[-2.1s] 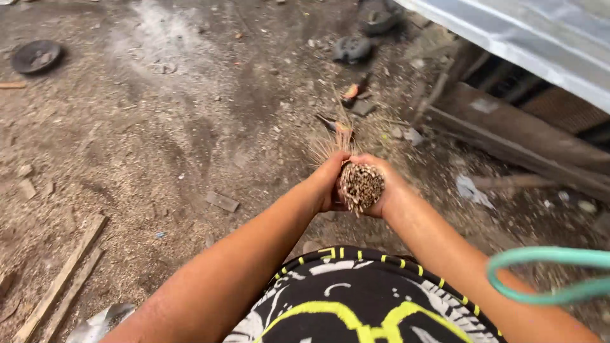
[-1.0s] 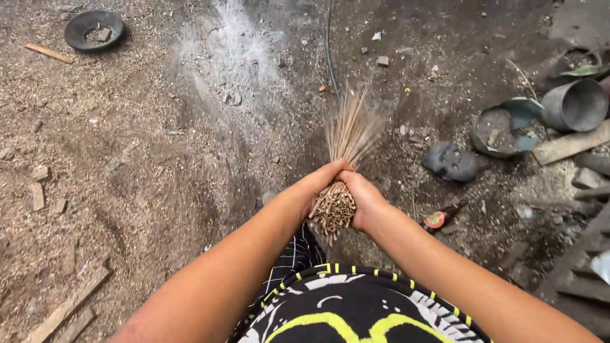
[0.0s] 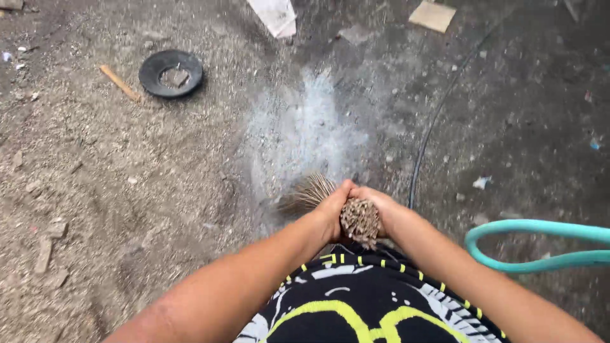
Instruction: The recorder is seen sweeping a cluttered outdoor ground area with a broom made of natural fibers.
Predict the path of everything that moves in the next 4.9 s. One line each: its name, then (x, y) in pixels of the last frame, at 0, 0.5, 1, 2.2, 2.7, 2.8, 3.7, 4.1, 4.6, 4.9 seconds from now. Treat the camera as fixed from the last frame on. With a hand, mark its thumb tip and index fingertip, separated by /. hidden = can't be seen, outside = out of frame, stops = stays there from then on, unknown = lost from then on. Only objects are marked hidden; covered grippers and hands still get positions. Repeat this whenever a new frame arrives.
stick broom of natural fibers: (338, 205) (354, 70) outside outside outside outside outside outside outside outside
left hand: (356, 182)/(366, 197) (365, 60)/(373, 68) outside outside outside outside outside outside outside outside
right hand: (349, 192)/(343, 201) (362, 70)/(354, 74) outside outside outside outside outside outside outside outside

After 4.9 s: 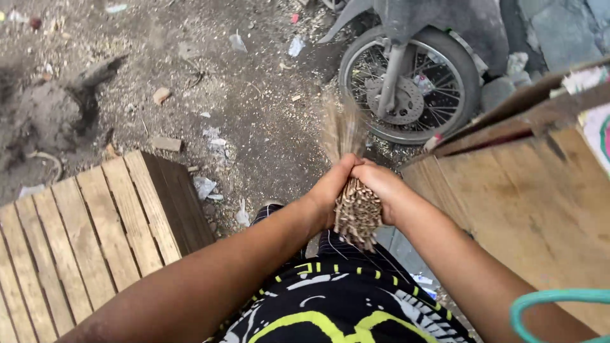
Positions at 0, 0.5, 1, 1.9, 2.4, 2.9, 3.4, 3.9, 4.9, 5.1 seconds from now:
stick broom of natural fibers: (351, 176) (296, 107) (248, 64) (239, 20) (176, 73) (172, 109) (124, 67) (20, 20) outside outside
plastic bottle with blue label: (347, 117) (219, 20) outside stops
left hand: (361, 159)/(377, 171) (319, 114)/(292, 121) (262, 53)/(253, 66) (218, 6)/(239, 13) (156, 50)/(178, 45) (168, 96)/(184, 98) (117, 48)/(132, 46) (17, 6)/(36, 11) outside outside
right hand: (349, 173)/(339, 166) (316, 129)/(313, 113) (262, 65)/(251, 67) (223, 16)/(222, 30) (174, 66)/(184, 79) (170, 106)/(172, 107) (124, 55)/(129, 66) (33, 18)/(33, 25) outside outside

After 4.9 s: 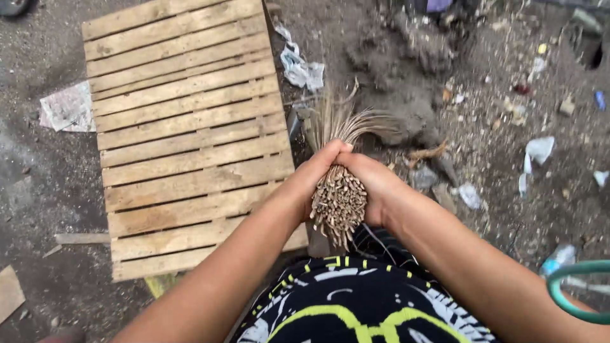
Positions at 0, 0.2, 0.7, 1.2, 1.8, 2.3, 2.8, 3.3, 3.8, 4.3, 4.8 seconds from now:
stick broom of natural fibers: (338, 167) (340, 102) (397, 104) (361, 111) (364, 127) (424, 171) (330, 152) (340, 171) (327, 163) (320, 175) (318, 183)
crumpled white plastic bag: (301, 69) (301, 69) (290, 80) (287, 84) (290, 93) (301, 96) (314, 100) (326, 105) (334, 109) (359, 122) (373, 134)
left hand: (342, 143)/(356, 162) (355, 75)/(369, 96) (350, 103)/(344, 119) (363, 127)/(364, 138) (357, 144)/(358, 153) (377, 162)/(374, 168) (341, 161)/(355, 174) (353, 168)/(360, 188) (345, 155)/(345, 171) (332, 172)/(332, 189) (319, 170)/(320, 191)
right hand: (335, 158)/(323, 168) (349, 95)/(337, 109) (411, 104)/(394, 92) (374, 120)/(362, 100) (376, 147)/(364, 123) (430, 191)/(420, 154) (335, 177)/(337, 162) (354, 171)/(341, 170) (336, 160)/(321, 166) (324, 170)/(303, 173) (318, 178)/(299, 172)

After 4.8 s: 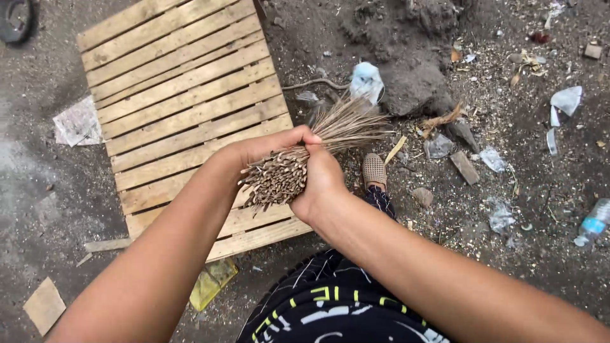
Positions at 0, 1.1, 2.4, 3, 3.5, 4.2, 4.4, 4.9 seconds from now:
stick broom of natural fibers: (315, 148) (347, 179) (343, 171) (440, 156) (479, 260) (345, 161) (351, 174) (403, 185)
crumpled white plastic bag: (366, 83) (367, 124) (369, 143) (340, 114) (388, 173) (371, 149) (371, 149) (425, 175)
curved rope-like stick: (319, 82) (319, 82) (319, 82) (319, 82) (357, 119) (386, 152) (386, 152) (397, 113)
left hand: (312, 132)/(318, 156) (371, 173)/(365, 189) (355, 165)/(354, 170) (350, 203)/(346, 206) (409, 219)/(398, 219) (361, 165)/(369, 180) (348, 169)/(362, 178) (425, 181)/(425, 202)
right hand: (314, 142)/(293, 138) (360, 176)/(337, 177) (355, 168)/(340, 171) (457, 194)/(441, 144) (478, 281)/(475, 236) (364, 163)/(358, 171) (360, 184)/(353, 175) (427, 192)/(411, 188)

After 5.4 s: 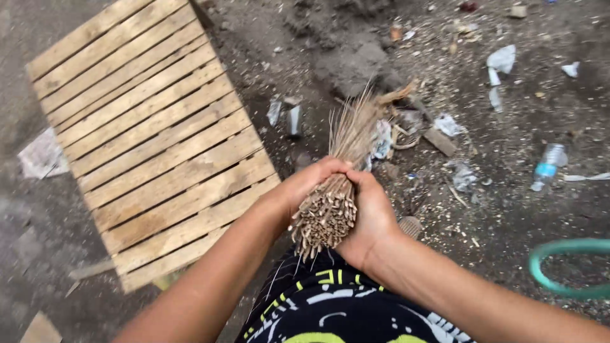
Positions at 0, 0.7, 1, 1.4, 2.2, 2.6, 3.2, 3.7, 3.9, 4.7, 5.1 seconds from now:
stick broom of natural fibers: (343, 171) (266, 156) (266, 148) (311, 174) (523, 209) (516, 203) (403, 230) (422, 252) (379, 247) (550, 305) outside
crumpled white plastic bag: (381, 140) (316, 134) (316, 134) (363, 149) outside (574, 97) stops
curved rope-like stick: (405, 145) (564, 53) stops
small flat wood block: (440, 142) (440, 142) (440, 142) (440, 142) (513, 150) hidden hidden hidden hidden hidden hidden
orange-brown dry leaf: hidden hidden hidden hidden hidden hidden hidden (475, 145) (475, 148) (475, 148) (517, 133)
left hand: (349, 165)/(351, 178) (264, 158)/(269, 155) (274, 149)/(276, 147) (320, 169)/(317, 175) (550, 221)/(527, 193) (522, 211)/(512, 216) (419, 227)/(429, 242) (435, 248)/(443, 267) (398, 240)/(401, 254) (578, 290)/(575, 316) outside
right hand: (350, 173)/(322, 173) (262, 165)/(242, 167) (277, 153)/(263, 156) (317, 174)/(288, 174) (539, 227)/(503, 223) (530, 216)/(500, 210) (420, 231)/(406, 236) (446, 254)/(419, 257) (407, 251)/(393, 263) outside/(609, 332) outside

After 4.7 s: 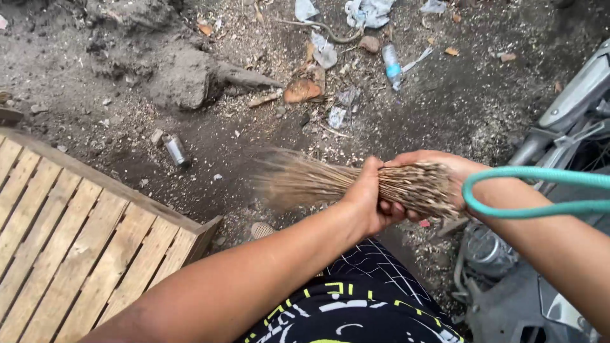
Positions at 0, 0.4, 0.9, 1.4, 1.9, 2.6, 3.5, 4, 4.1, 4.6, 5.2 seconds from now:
stick broom of natural fibers: (357, 184) (396, 104) (385, 96) (392, 101) (353, 77) (455, 52) outside outside outside outside outside
plastic bottle with blue label: (392, 67) (392, 67) (392, 67) (392, 67) (392, 67) outside outside stops
orange-brown dry leaf: (302, 91) (316, 62) (301, 49) stops
left hand: (375, 159)/(387, 178) (405, 110)/(421, 123) (373, 81)/(384, 95) (382, 106)/(376, 122) (376, 76)/(348, 81) (480, 37)/(455, 60) outside outside outside outside outside
right hand: (391, 165)/(384, 178) (411, 119)/(406, 109) (392, 81)/(380, 93) (377, 117)/(389, 121) (358, 99)/(341, 94) (463, 53)/(448, 56) outside outside outside outside outside

